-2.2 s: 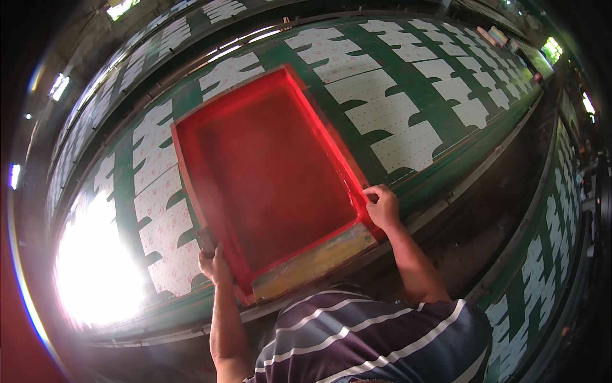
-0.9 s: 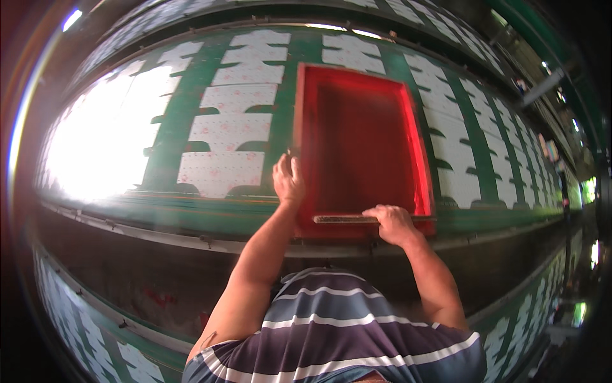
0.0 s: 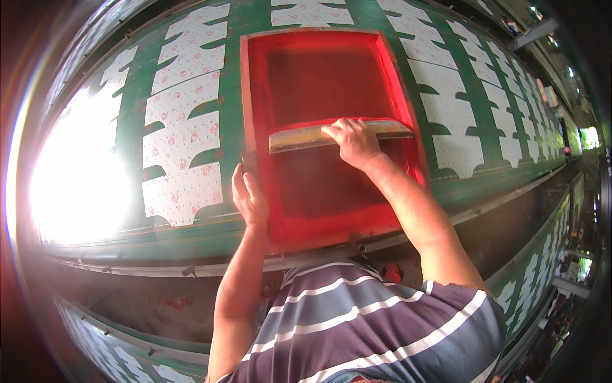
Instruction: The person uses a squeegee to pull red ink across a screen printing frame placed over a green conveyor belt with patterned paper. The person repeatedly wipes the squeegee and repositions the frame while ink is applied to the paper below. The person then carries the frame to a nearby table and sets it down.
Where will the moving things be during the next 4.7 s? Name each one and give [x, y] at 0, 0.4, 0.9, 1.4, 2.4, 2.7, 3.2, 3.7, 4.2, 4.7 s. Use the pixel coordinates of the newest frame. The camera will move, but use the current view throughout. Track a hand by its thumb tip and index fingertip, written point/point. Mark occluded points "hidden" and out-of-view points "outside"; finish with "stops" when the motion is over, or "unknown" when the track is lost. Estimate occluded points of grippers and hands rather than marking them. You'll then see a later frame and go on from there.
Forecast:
red screen printing frame: [330, 137] [329, 127] [325, 118] [330, 132] [334, 129] [332, 126] [344, 131] [340, 132] [381, 121] [437, 123]
wooden squeegee: [340, 135] [325, 69] [322, 40] [330, 80] [353, 219] [357, 226] [346, 221] [349, 224] [382, 214] [442, 201]
left hand: [246, 174]/[239, 165] [245, 182]/[236, 173] [244, 185]/[238, 178] [243, 178]/[237, 174] [260, 161]/[236, 152] [253, 164]/[239, 166] [252, 171]/[241, 172] [251, 174]/[241, 175] [276, 159]/[268, 158] [374, 153]/[360, 152]
right hand: [337, 134]/[326, 131] [323, 69]/[311, 66] [324, 41]/[309, 37] [337, 79]/[319, 76] [336, 243]/[338, 215] [371, 240]/[373, 227] [413, 188]/[422, 169] [418, 184]/[419, 167] [444, 174]/[446, 163] [481, 171]/[481, 162]

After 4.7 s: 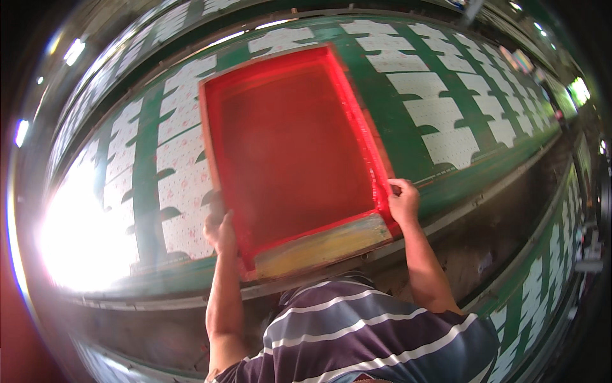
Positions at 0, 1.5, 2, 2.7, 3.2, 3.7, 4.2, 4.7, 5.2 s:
red screen printing frame: [295, 158] [323, 160] [323, 160] [323, 160] [323, 160] [319, 159] [315, 148] [315, 144] [318, 155]
wooden squeegee: [322, 247] [352, 225] [358, 231] [359, 229] [357, 234] [334, 170] [304, 91] [301, 75] [322, 132]
left hand: [228, 212]/[220, 213] outside/[166, 374] unknown
right hand: [393, 193]/[390, 181] [360, 224]/[341, 219] [364, 234]/[346, 227] [368, 230]/[350, 224] [366, 236]/[349, 230] [333, 171]/[324, 166] [306, 90]/[294, 90] [305, 76]/[294, 79] [329, 131]/[313, 133]

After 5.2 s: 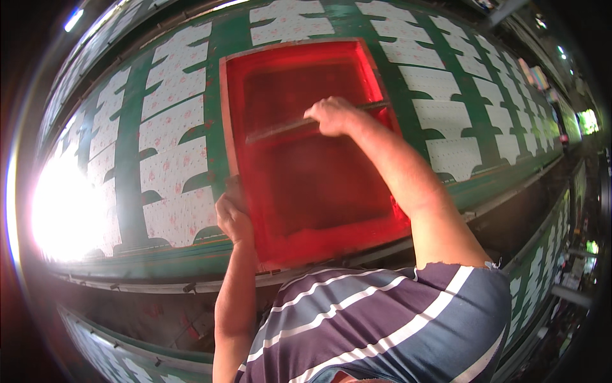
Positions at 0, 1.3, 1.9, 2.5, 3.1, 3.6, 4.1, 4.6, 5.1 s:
red screen printing frame: [311, 148] [322, 145] [318, 146] [324, 141] [397, 119] [426, 120] [430, 123] [436, 126] [444, 130]
wooden squeegee: [318, 122] [342, 244] [332, 238] [338, 241] [421, 207] [451, 202] [453, 201] [457, 201] [462, 190]
left hand: [224, 199]/[226, 194] [240, 181]/[227, 184] [235, 190]/[221, 195] [233, 193]/[229, 194] [329, 165]/[317, 167] [397, 160]/[381, 161] [401, 160]/[382, 161] [397, 159]/[375, 161] [401, 150]/[383, 147]
right hand: [326, 123]/[308, 121] [355, 252]/[354, 235] [400, 192]/[407, 173] [412, 191]/[414, 179] [463, 166]/[463, 159] [483, 165]/[484, 159] [485, 167]/[486, 161] [479, 199]/[480, 182] [474, 191]/[465, 185]

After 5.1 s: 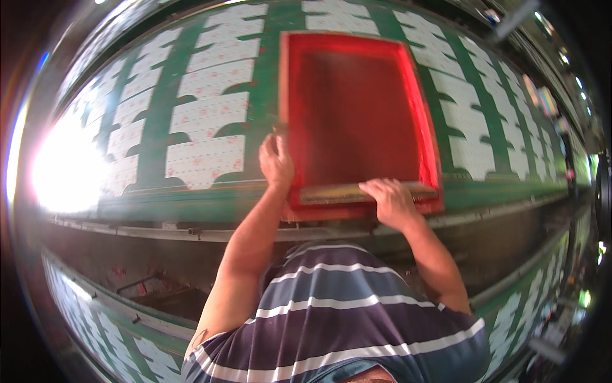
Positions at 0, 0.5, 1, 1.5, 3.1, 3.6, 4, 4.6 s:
wooden squeegee: [368, 192] [368, 205] [366, 182] [358, 89] [367, 138] [369, 201] [369, 203] [359, 205]
left hand: [281, 137]/[270, 134] [280, 135]/[273, 131] [276, 140]/[270, 134] [270, 148]/[264, 142] [271, 143]/[264, 140] [286, 135]/[266, 127] [284, 139]/[264, 134] [268, 145]/[261, 155]
right hand: [381, 194]/[367, 186] [386, 207]/[369, 197] [377, 185]/[366, 176] [366, 91]/[353, 86] [383, 139]/[363, 134] [381, 204]/[364, 195] [384, 217]/[367, 205] [424, 183]/[433, 167]

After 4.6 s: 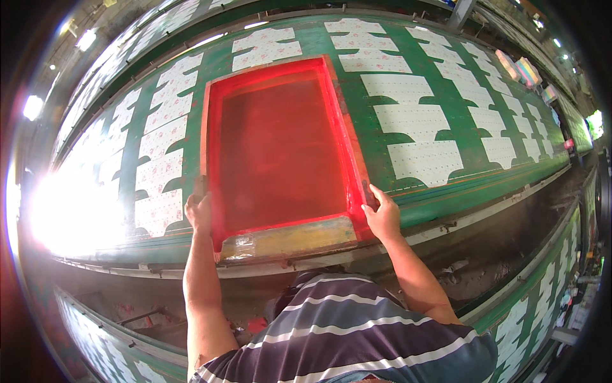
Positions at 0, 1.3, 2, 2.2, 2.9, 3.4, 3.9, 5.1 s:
red screen printing frame: [279, 156] [356, 131] [409, 129] [410, 130] [408, 137] [417, 137] [417, 143] [410, 131]
wooden squeegee: [288, 240] [375, 218] [432, 214] [432, 214] [437, 210] [441, 202] [443, 208] [395, 77]
left hand: [206, 193]/[203, 202] [271, 171]/[263, 171] [359, 167]/[346, 168] [360, 169]/[344, 169] [358, 169]/[340, 169] [363, 157]/[341, 154] [361, 153]/[343, 151] [359, 168]/[342, 165]
right hand: [363, 206]/[371, 186] [436, 179]/[437, 171] [476, 181]/[475, 173] [476, 181]/[475, 174] [464, 213]/[462, 193] [446, 205]/[433, 198] [447, 208]/[437, 202] [395, 77]/[384, 74]

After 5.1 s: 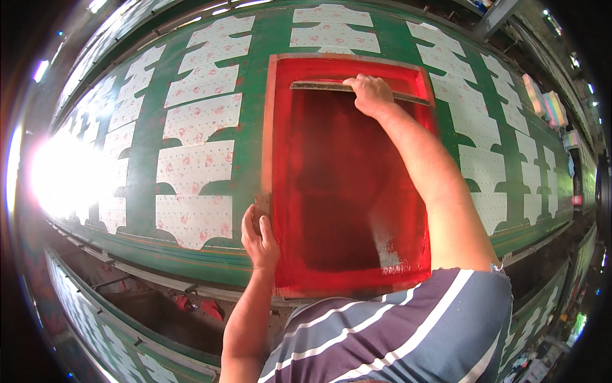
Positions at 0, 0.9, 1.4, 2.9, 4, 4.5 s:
red screen printing frame: [351, 172] [354, 178] [355, 187] [364, 180] [434, 172] [473, 174]
wooden squeegee: [360, 90] [365, 116] [368, 243] [353, 274] [425, 263] [466, 260]
left hand: [263, 217]/[251, 205] [260, 213]/[252, 204] [264, 197]/[256, 190] [261, 209]/[253, 213] [345, 204]/[333, 204] [424, 210]/[407, 207]
right hand: [359, 90]/[345, 84] [371, 115]/[354, 111] [374, 247]/[356, 236] [428, 238]/[441, 220] [483, 221]/[486, 213] [506, 221]/[508, 215]

